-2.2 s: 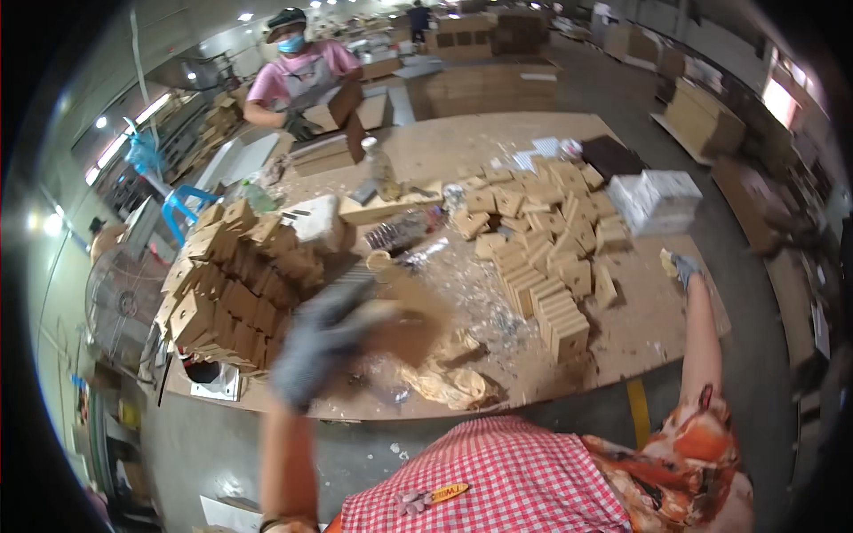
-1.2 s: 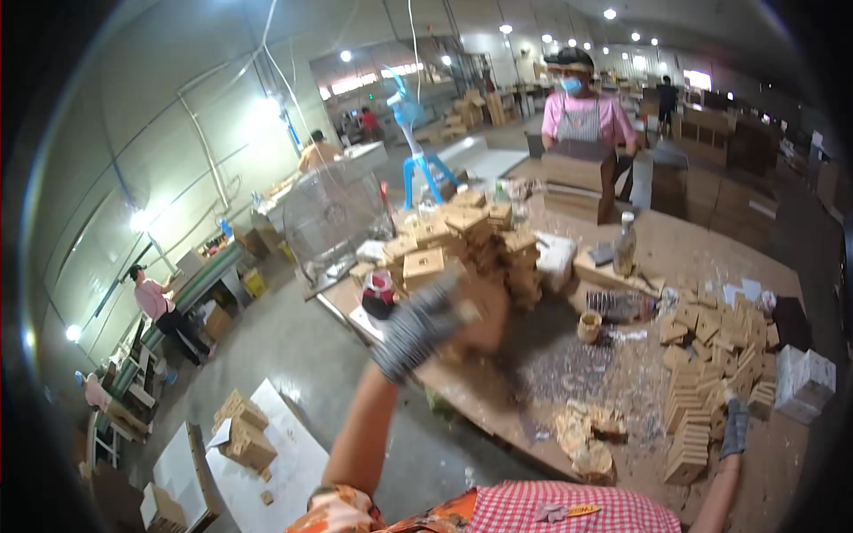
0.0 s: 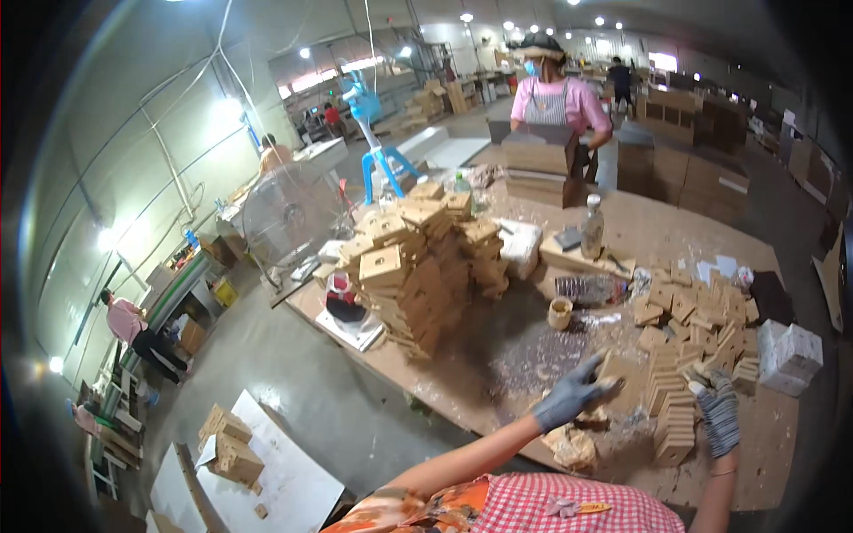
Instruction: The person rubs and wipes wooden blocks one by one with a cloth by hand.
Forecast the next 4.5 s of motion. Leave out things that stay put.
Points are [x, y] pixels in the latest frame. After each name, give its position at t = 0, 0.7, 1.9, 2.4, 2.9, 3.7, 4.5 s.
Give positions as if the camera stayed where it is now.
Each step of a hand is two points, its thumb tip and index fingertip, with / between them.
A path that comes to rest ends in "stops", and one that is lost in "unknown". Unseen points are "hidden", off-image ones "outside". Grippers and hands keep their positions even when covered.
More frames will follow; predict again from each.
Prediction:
square wooden block with holes: [621, 381] [580, 429] [606, 431] [597, 442] [608, 445] [604, 435] [573, 427]
small stained cloth wad: [698, 381] [624, 420] [610, 416] [609, 424] [617, 418] [621, 414] [615, 420]
left hand: [610, 382]/[602, 351] [574, 423]/[567, 402] [582, 407]/[581, 419] [572, 418]/[578, 416] [581, 446]/[595, 424] [588, 440]/[600, 424] [570, 432]/[573, 422]
right hand: [700, 387]/[703, 371] [634, 419]/[628, 416] [626, 420]/[618, 420] [624, 424]/[615, 422] [632, 416]/[619, 415] [631, 412]/[616, 415] [634, 414]/[623, 414]

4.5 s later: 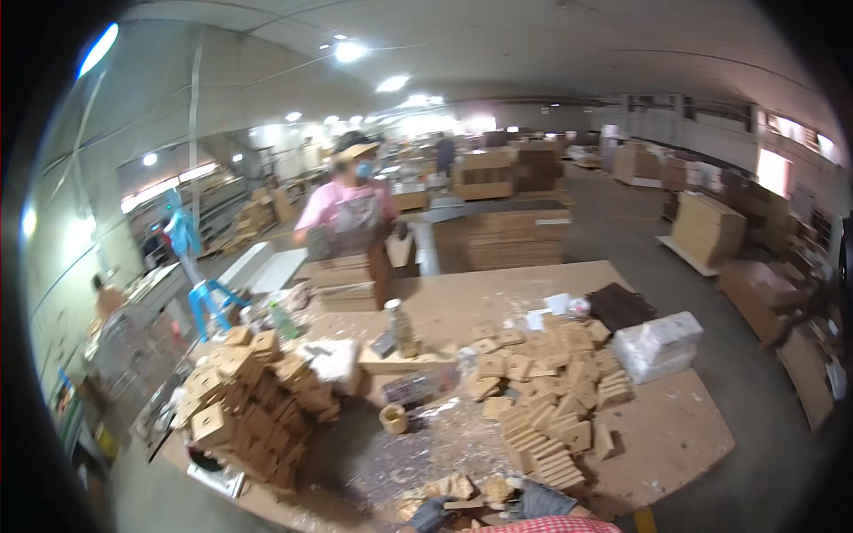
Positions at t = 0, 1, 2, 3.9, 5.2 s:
square wooden block with holes: [464, 505] [456, 497] [467, 495] [455, 493] [447, 494]
left hand: [463, 511]/[462, 501] [454, 507]/[455, 499] [462, 503]/[459, 497] [433, 483]/[452, 483] [420, 485]/[440, 488]
right hand: [512, 478]/[504, 480] [525, 480]/[513, 484] [514, 472]/[501, 477] [489, 485]/[479, 492] unknown

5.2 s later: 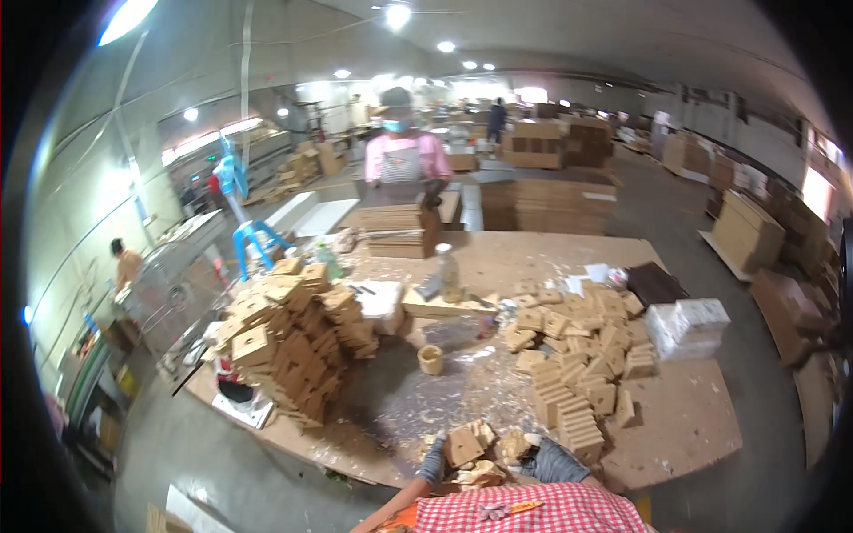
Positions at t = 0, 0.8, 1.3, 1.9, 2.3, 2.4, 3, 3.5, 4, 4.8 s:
square wooden block with holes: [464, 445] [470, 446] [463, 453] [466, 462] [478, 445] [480, 433] [510, 383] [521, 396] [503, 395] [482, 391]
small stained cloth wad: hidden hidden [493, 453] [499, 445] [514, 448] [525, 434] [559, 377] [562, 386] [539, 385] [499, 412]
left hand: [440, 433]/[457, 439] [457, 439]/[471, 439] [448, 447]/[454, 456] [440, 448]/[455, 452] [448, 440]/[461, 442] [452, 433]/[465, 433] [496, 401]/[505, 402] [515, 417]/[511, 402] [500, 412]/[494, 405] [463, 405]/[482, 412]

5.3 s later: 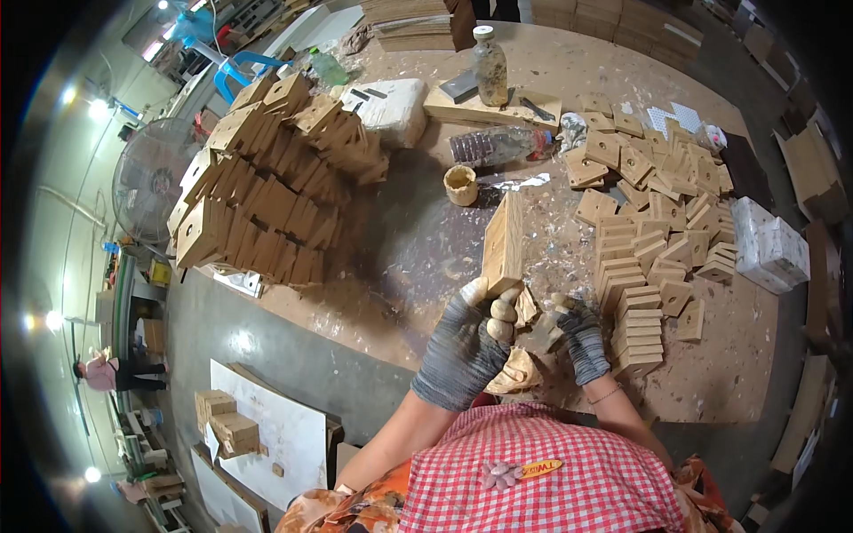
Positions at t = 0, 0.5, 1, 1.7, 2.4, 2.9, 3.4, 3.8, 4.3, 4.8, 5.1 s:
square wooden block with holes: [503, 244] [518, 293] [489, 305] [487, 297] [471, 342] [444, 327] hidden hidden hidden hidden hidden
small sandpaper scrap: [538, 337] [577, 288] hidden hidden hidden hidden [549, 335] stops
left hand: [473, 284]/[512, 283] [492, 323]/[506, 301] [471, 333]/[479, 301] [461, 345]/[451, 303] [470, 349]/[474, 331] [460, 312]/[450, 298] [450, 304]/[450, 305] [444, 304]/[445, 305] [450, 307]/[449, 307] [448, 307]/[445, 306] [447, 307]/[438, 304]
right hand: [554, 316]/[558, 299] [559, 316]/[562, 285] [516, 333]/[524, 295] [519, 306]/[515, 289] [484, 366]/[480, 356] [491, 337]/[480, 329] [492, 247]/[490, 233] [476, 189]/[477, 179] [461, 183]/[466, 181] [479, 195]/[480, 188] [504, 243]/[494, 247]

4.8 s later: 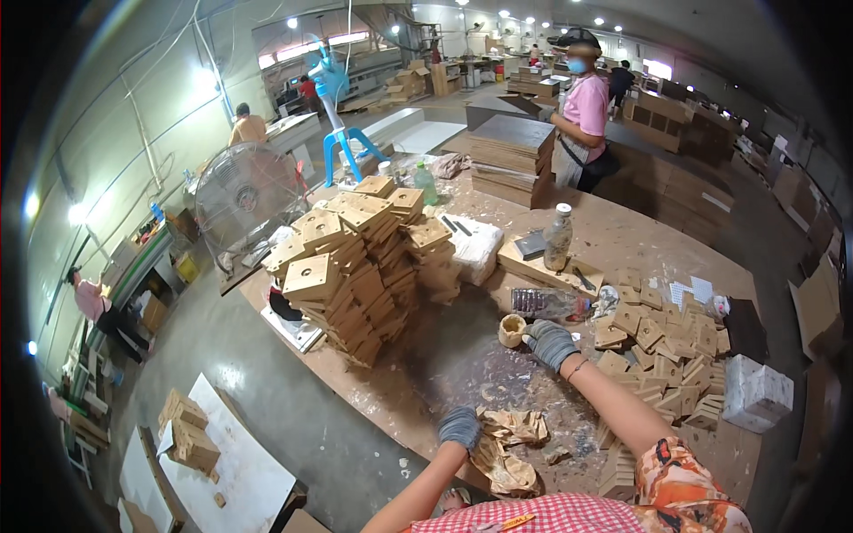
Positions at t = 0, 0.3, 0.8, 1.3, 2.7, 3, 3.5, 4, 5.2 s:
square wooden block with holes: hidden hidden hidden hidden [453, 392] [514, 395] [557, 420] [516, 403] [541, 432]
small brown scraper: hidden hidden hidden hidden hidden hidden [587, 423] [565, 406] [591, 440]
left hand: [474, 421]/[470, 420] [471, 421]/[463, 417] [472, 419]/[464, 411] [487, 421]/[474, 414] [448, 391]/[455, 376] [498, 398]/[509, 380] [552, 423]/[550, 417] [529, 413]/[522, 397] [554, 453]/[536, 422]
right hand: [525, 339]/[526, 334] [537, 379]/[527, 381] [555, 461]/[547, 449] [543, 459]/[538, 456] [572, 470]/[566, 459] [588, 465]/[581, 457] [591, 440]/[576, 434] [585, 420]/[572, 412] [612, 449]/[607, 430]

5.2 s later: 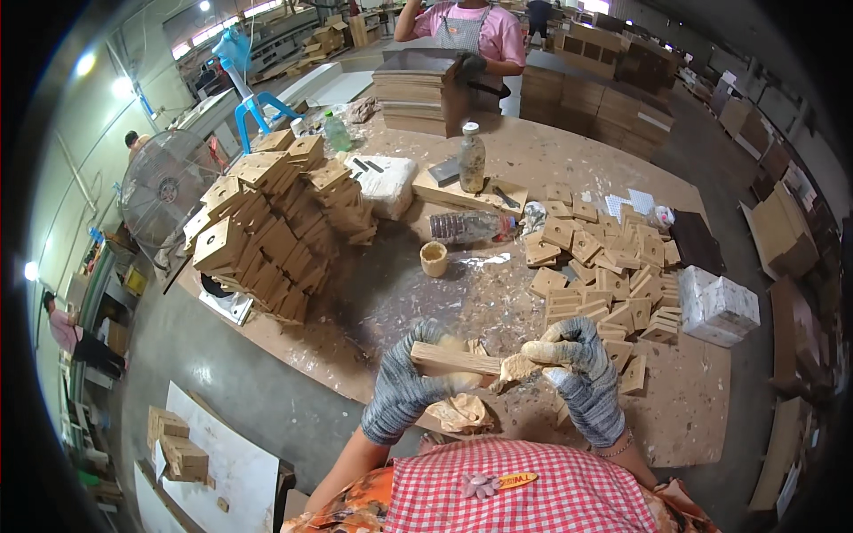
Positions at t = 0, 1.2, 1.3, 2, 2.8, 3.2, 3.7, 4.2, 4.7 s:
square wooden block with holes: [457, 360] [448, 360] [447, 357] [437, 354] [434, 351] [433, 358] [436, 360] [439, 358] [428, 354]
small brown scraper: [517, 364] [504, 373] [504, 371] [490, 364] [492, 365] [495, 362] [497, 361] [494, 369] [514, 343]
left hand: [474, 382]/[452, 349] [463, 384]/[446, 347] [461, 383]/[444, 346] [455, 372]/[441, 343] [453, 374]/[438, 339] [450, 381]/[435, 348] [454, 383]/[435, 353] [452, 377]/[437, 347] [445, 372]/[422, 341]
right hand: [545, 372]/[533, 351] [534, 383]/[521, 361] [530, 384]/[518, 363] [523, 375]/[507, 353] [520, 381]/[506, 362] [524, 377]/[510, 353] [525, 375]/[510, 352] [525, 379]/[509, 357] [546, 357]/[528, 338]

